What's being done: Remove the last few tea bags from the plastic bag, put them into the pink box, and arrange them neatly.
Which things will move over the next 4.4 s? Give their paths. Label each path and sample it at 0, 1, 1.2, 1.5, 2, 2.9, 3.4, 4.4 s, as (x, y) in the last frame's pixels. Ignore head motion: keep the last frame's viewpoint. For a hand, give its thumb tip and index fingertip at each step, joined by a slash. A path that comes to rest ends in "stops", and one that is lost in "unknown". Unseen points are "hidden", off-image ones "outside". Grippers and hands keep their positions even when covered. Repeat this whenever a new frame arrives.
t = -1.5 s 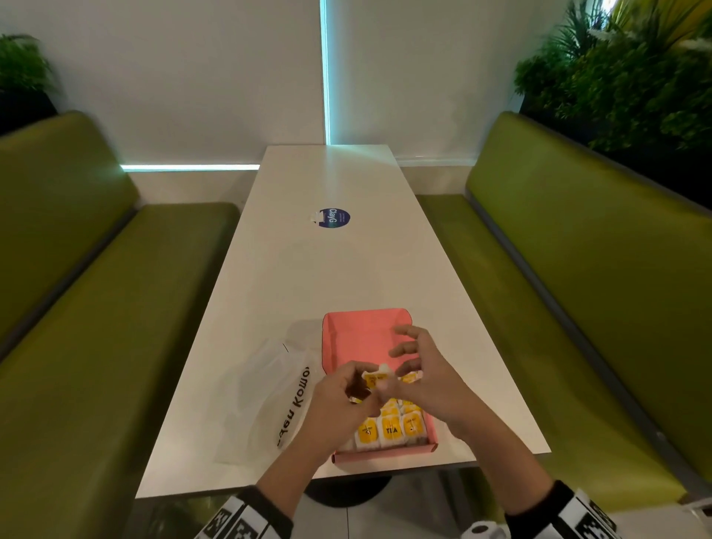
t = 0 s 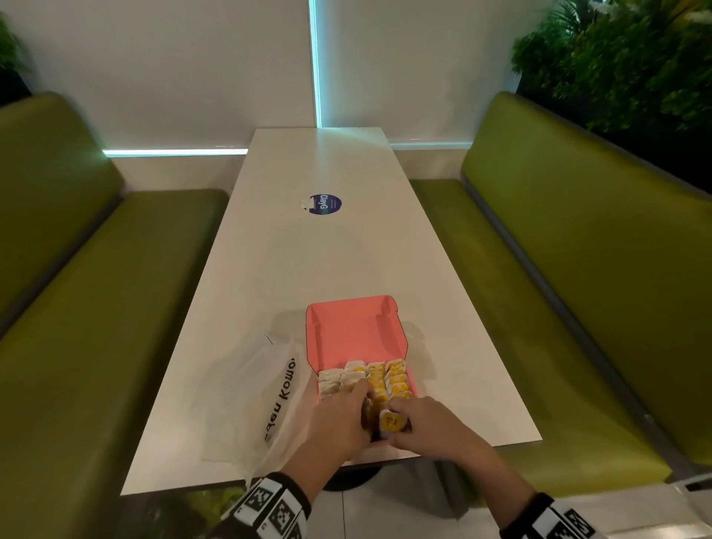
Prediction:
pink box with open lid: (360, 367) (360, 367) (360, 367) (360, 367) (360, 367) (360, 367) (360, 336) (350, 313)
white tea bag with yellow label: (368, 411) (366, 411) (365, 411) (355, 422) (353, 420) (351, 416) (349, 378) (341, 348)
white tea bag with yellow label: (390, 421) (383, 412) (381, 411) (381, 421) (377, 420) (376, 416) (375, 378) (365, 348)
left hand: (378, 422)/(375, 390) (365, 409)/(369, 383) (367, 413)/(370, 377) (343, 402)/(360, 387) (363, 425)/(365, 414) (329, 399)/(321, 391) (333, 389)/(335, 396) (317, 367)/(326, 361)
right hand: (382, 431)/(387, 421) (382, 421)/(380, 418) (380, 414)/(379, 399) (392, 402)/(387, 390) (392, 427)/(382, 418) (419, 414)/(398, 414) (406, 388)/(398, 395) (395, 364)/(380, 358)

